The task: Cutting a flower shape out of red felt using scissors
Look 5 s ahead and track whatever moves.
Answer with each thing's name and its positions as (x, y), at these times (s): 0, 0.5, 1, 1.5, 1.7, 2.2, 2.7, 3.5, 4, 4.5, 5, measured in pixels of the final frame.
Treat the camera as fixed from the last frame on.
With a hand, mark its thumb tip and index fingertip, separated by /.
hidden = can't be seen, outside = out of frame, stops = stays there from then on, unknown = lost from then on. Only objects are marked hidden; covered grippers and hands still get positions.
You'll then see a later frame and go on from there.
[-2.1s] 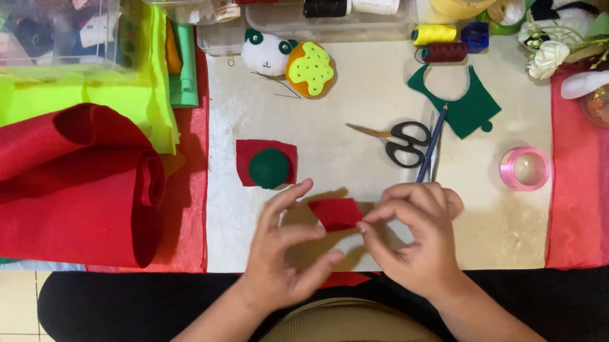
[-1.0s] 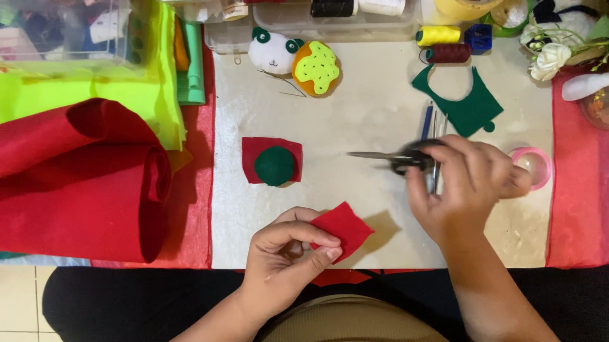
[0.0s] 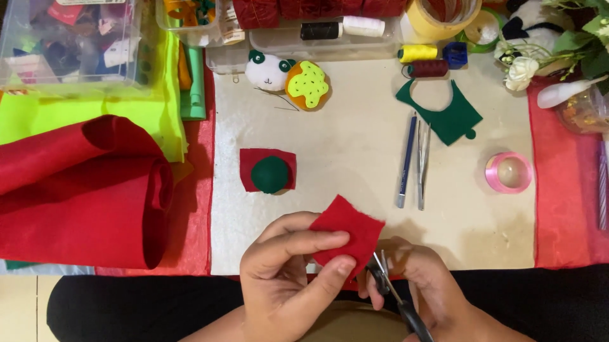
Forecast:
small red felt piece: (346, 236) (355, 240) (351, 240) (349, 242) (348, 242) (347, 245) (346, 249) (349, 251) (347, 254) stops
black-handled scissors: (393, 293) (391, 283) (388, 282) (386, 281) (387, 281) (387, 281) (389, 284) stops
left hand: (349, 262)/(340, 236) (358, 262)/(348, 241) (354, 262)/(343, 242) (353, 265)/(343, 245) (352, 265)/(343, 245) (349, 273)/(340, 242) (349, 277)/(346, 241) (355, 278)/(353, 242) (351, 282)/(352, 244) (360, 272)/(334, 203) (358, 266)/(328, 206)
right hand: (401, 334)/(381, 309) (401, 329)/(379, 302) (391, 327)/(388, 310) (392, 323)/(392, 314) (389, 323)/(400, 311) (402, 325)/(406, 310) (404, 332)/(409, 312) (415, 336)/(394, 262) (416, 335)/(395, 265) (409, 339)/(389, 267) (405, 330)/(400, 303)

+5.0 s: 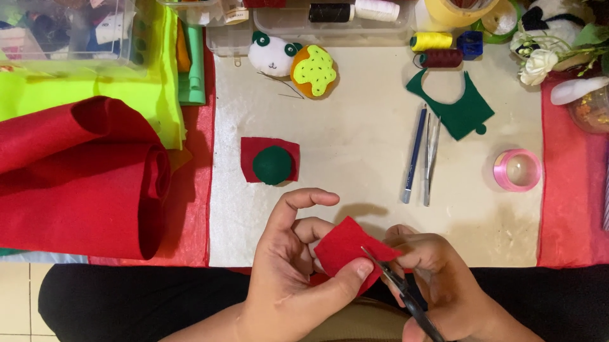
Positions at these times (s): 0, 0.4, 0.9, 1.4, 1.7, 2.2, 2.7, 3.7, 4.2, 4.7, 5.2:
black-handled scissors: (402, 288) (402, 290) (400, 289) (394, 285) (395, 287) (394, 285) (389, 292) (390, 294) (392, 283) (394, 280) (396, 279)
left hand: (367, 266)/(337, 202) (369, 265)/(340, 218) (369, 264)/(341, 219) (370, 264)/(349, 233) (372, 266)/(350, 240) (368, 262)/(348, 235) (370, 265)/(347, 237) (371, 264)/(344, 245) (367, 267)/(341, 237) (365, 265)/(336, 232) (361, 262)/(332, 229)
right hand: (419, 336)/(407, 304) (424, 330)/(401, 307) (421, 331)/(399, 305) (411, 331)/(396, 301) (414, 326)/(392, 303) (405, 330)/(400, 299) (389, 333)/(376, 300) (383, 329)/(368, 290) (394, 333)/(400, 301) (406, 331)/(409, 303) (408, 333)/(417, 301)

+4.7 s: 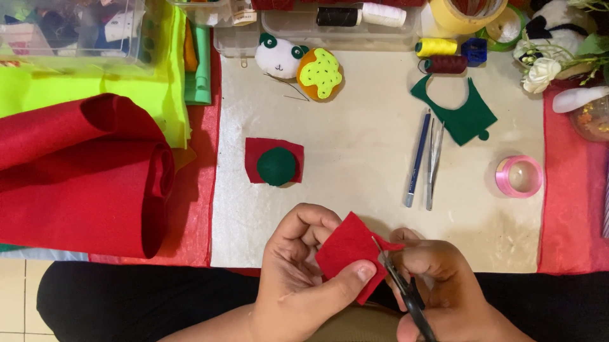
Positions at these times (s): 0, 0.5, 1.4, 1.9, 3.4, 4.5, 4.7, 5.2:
black-handled scissors: (400, 283) (402, 282) (404, 287) (404, 285) (409, 289) (411, 292) (410, 294) (412, 298)
left hand: (370, 267)/(342, 234) (367, 264)/(338, 231) (368, 266)/(344, 228) (366, 266)/(341, 224) (359, 263)/(331, 212) (367, 268)/(344, 213) (369, 269)/(346, 212) (366, 273)/(349, 209)
right hand: (414, 334)/(413, 306) (414, 336)/(421, 304) (419, 338)/(403, 262) (419, 337)/(401, 268) (428, 341)/(423, 307) outside/(382, 295) outside/(397, 299) outside/(399, 301)

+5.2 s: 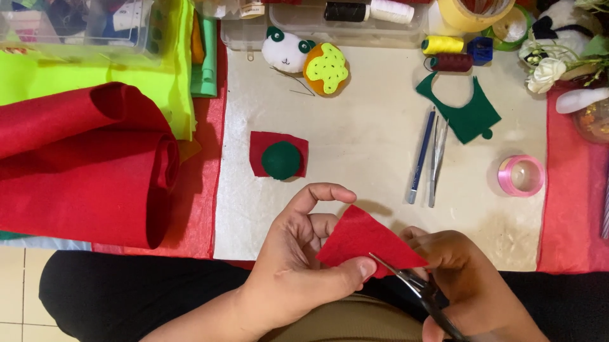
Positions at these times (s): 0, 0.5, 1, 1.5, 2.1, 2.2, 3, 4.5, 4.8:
small red felt piece: (364, 244) (365, 245) (365, 244) (365, 243) (364, 248) (363, 248) (366, 253) (377, 257) (377, 257)
black-handled scissors: (419, 291) (418, 288) (420, 286) (417, 284) (415, 281) (415, 281) (408, 284) (408, 294) (408, 295)
left hand: (373, 266)/(356, 203) (379, 268)/(359, 206) (379, 264)/(357, 205) (380, 262)/(358, 208) (381, 264)/(360, 207) (381, 265)/(360, 208) (387, 268)/(363, 219) (384, 263)/(362, 218) (384, 263)/(359, 218)
right hand: (437, 341)/(405, 294) (443, 340)/(419, 286) (440, 337)/(410, 288) (441, 335)/(419, 294) (438, 331)/(425, 293) (436, 333)/(426, 293) (422, 334)/(417, 297) (409, 331)/(404, 292) (406, 332)/(408, 294)

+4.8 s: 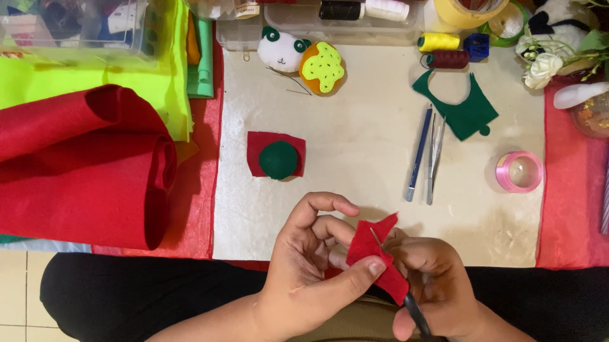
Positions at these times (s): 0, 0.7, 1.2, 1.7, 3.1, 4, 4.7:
small red felt piece: (373, 256) (371, 257) (364, 256) (367, 261) (345, 252) stops
black-handled scissors: (404, 293) (406, 285) (406, 279) (407, 280) (411, 279) (410, 281) (419, 287)
left hand: (380, 262)/(355, 217) (375, 260)/(347, 215) (367, 258)/(339, 211) (374, 263)/(346, 215) (361, 258)/(331, 207) (368, 260)/(336, 203) (361, 266)/(335, 194)
right hand: (401, 330)/(405, 291) (408, 331)/(419, 294) (415, 325)/(428, 292) (416, 330)/(412, 255) (421, 330)/(413, 277) outside/(415, 261) (435, 338)/(401, 271)

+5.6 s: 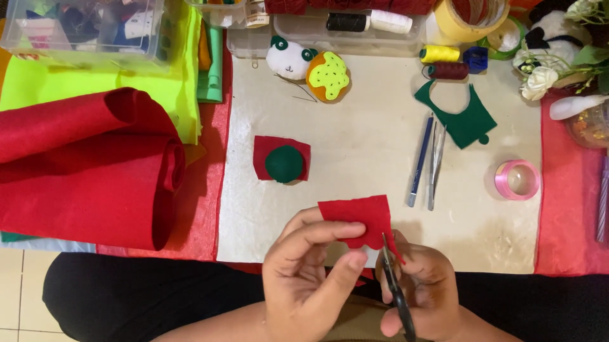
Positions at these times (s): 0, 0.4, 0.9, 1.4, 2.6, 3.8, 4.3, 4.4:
black-handled scissors: (393, 282) (395, 286) (397, 289) (395, 286) (406, 281) (406, 279) stops
left hand: (360, 251)/(358, 228) (373, 255)/(365, 234) (373, 254)/(361, 232) (373, 254)/(361, 232) (368, 254)/(362, 220) (369, 249)/(342, 228) (370, 250)/(332, 232) (369, 248)/(325, 235)
right hand: (387, 329)/(393, 262) (394, 331)/(387, 299) (399, 331)/(387, 298) (391, 329)/(400, 261) (411, 329)/(426, 285) (420, 329)/(419, 288) (421, 327)/(417, 294) (418, 324)/(415, 294)

